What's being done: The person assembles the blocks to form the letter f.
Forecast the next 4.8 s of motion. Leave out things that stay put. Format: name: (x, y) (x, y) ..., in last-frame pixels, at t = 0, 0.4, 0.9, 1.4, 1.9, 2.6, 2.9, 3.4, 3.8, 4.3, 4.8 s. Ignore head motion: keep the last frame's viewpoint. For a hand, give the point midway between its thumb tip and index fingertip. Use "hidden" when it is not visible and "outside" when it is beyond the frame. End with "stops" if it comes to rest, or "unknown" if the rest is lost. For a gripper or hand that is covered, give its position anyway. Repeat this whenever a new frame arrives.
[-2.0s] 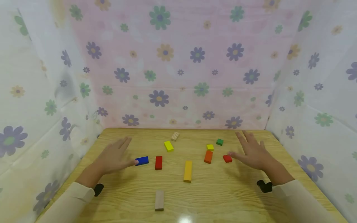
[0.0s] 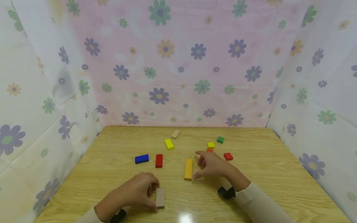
plain wooden rectangular block: (160, 198) (162, 196) (164, 195) (170, 189) (178, 186) (183, 187) stops
left hand: (162, 200) (163, 200) (166, 199) (172, 191) (180, 188) (184, 191) (184, 192) (182, 194) stops
right hand: (197, 164) (195, 168) (194, 171) (194, 168) (192, 165) (191, 167) stops

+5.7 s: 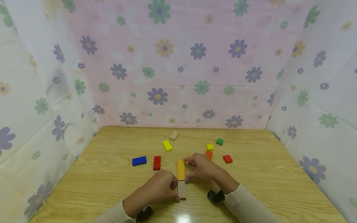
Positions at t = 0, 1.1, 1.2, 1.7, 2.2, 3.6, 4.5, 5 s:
plain wooden rectangular block: (182, 190) (182, 191) (182, 192) (182, 197) (183, 199) stops
long golden yellow block: (181, 170) (181, 172) (181, 173) (180, 176) stops
left hand: (180, 198) (179, 199) (179, 200) (179, 206) (180, 208) (180, 208) (182, 206) (178, 189)
right hand: (186, 170) (186, 171) (186, 172) (186, 176) (186, 178) stops

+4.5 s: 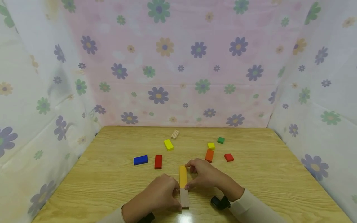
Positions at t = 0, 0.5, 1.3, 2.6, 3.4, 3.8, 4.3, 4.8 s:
red rectangular block: (158, 162) (158, 162) (158, 162) (158, 162) (158, 161) (160, 161) (166, 159) (173, 158)
left hand: (183, 205) (179, 188) (166, 165) (161, 162) (161, 164) (163, 163) (169, 161) (176, 160)

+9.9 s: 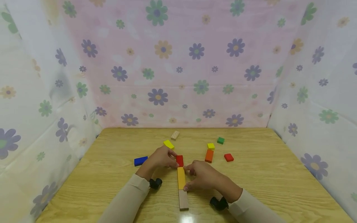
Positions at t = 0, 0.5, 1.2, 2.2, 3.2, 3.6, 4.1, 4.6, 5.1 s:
right hand: (187, 179) (186, 179) (186, 179) (190, 171) (213, 151) (215, 152) (215, 154) (213, 157) (212, 157)

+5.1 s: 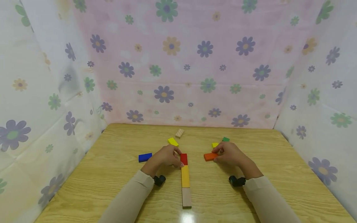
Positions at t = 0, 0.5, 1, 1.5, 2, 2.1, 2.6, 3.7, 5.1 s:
orange rectangular block: (211, 157) (209, 155) (205, 154) (202, 154) (200, 156) (199, 156) (196, 157) stops
right hand: (216, 157) (214, 156) (211, 155) (207, 156) (205, 157) (205, 157) (202, 158) stops

